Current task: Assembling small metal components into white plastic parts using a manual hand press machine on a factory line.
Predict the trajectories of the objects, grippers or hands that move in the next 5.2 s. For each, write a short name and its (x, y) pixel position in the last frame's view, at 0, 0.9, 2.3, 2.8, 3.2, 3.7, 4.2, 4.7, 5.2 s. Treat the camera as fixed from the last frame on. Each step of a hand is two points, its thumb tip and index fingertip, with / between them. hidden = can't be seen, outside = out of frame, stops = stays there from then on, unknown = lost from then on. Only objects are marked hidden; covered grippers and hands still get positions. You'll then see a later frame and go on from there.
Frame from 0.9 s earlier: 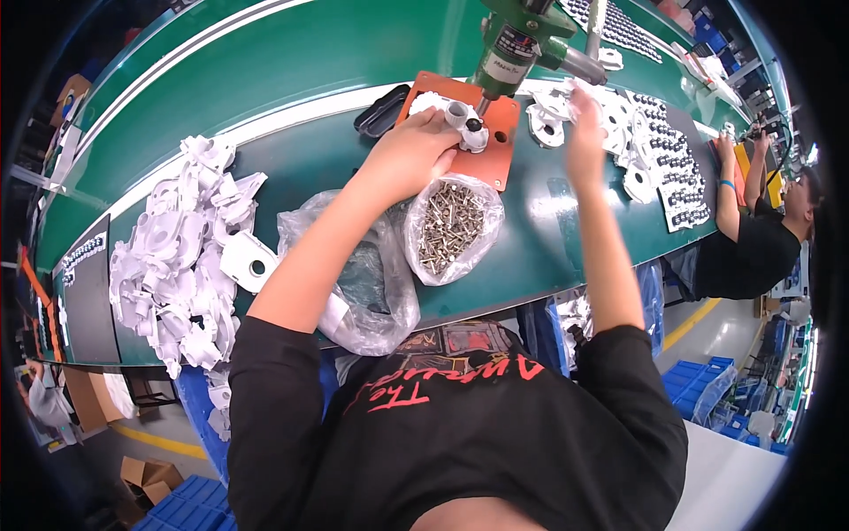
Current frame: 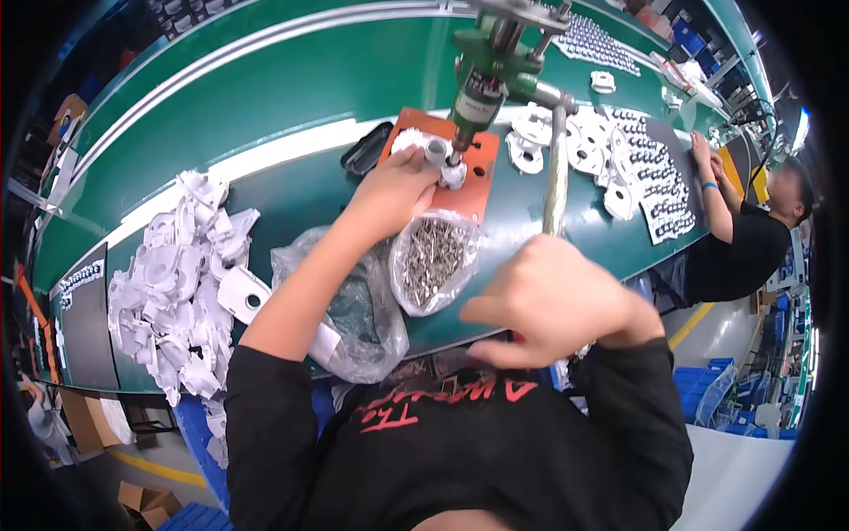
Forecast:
white plastic assembly with black insert: (431, 157) (478, 156) (354, 140) stops
metal hand press lever: (557, 173) (574, 63) stops
white plastic housing with spout: (244, 295) hidden (249, 283) (328, 284) (401, 312) (416, 265) (382, 202) (436, 159) (440, 152)
white plastic cover plate with posts: hidden hidden (563, 217) (471, 270) (412, 304) (429, 258) (391, 207) (440, 165) (443, 161)
left hand: (427, 188)/(432, 172) (445, 158)/(447, 125) (244, 297)/(245, 270) (255, 253)/(301, 215) (372, 268)/(392, 234) (378, 252)/(363, 226) (369, 231)/(356, 219) (405, 169)/(417, 160) (417, 166)/(418, 162)
right hand: (485, 353)/(493, 314) (558, 96)/(560, 82) (597, 212)/(572, 197) (477, 294)/(464, 205) (406, 328)/(405, 234) (419, 271)/(428, 197) (456, 242)/(456, 212) (447, 266)/(446, 247) (443, 268)/(443, 252)

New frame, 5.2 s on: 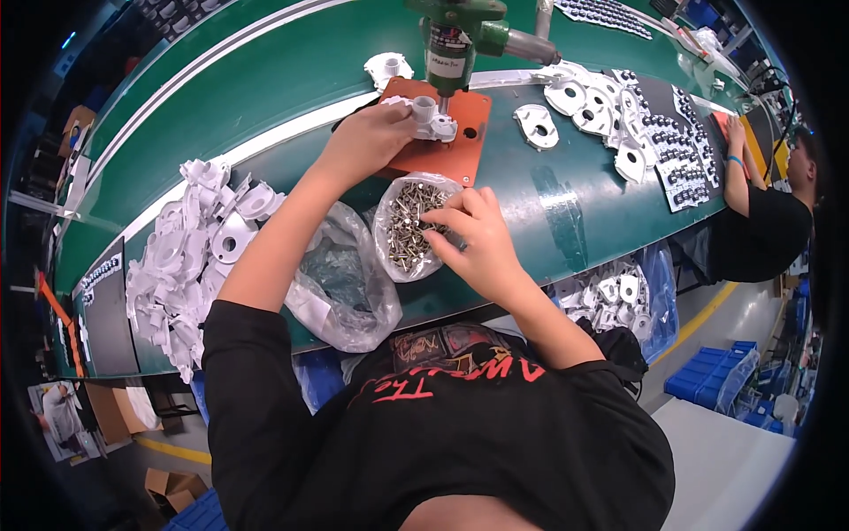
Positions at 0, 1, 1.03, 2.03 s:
white plastic cover plate with posts: (427, 126) (411, 133) stops
nearly empty clear plastic bag: (342, 279) (332, 264) (331, 259) (325, 244)
left hand: (403, 133)/(405, 130) (334, 287)/(325, 275) (331, 283)/(321, 270) (326, 265)/(319, 256)
right hand: (431, 235)/(429, 218) (434, 220)/(435, 215) (434, 220)/(435, 215) (445, 204)/(440, 197)

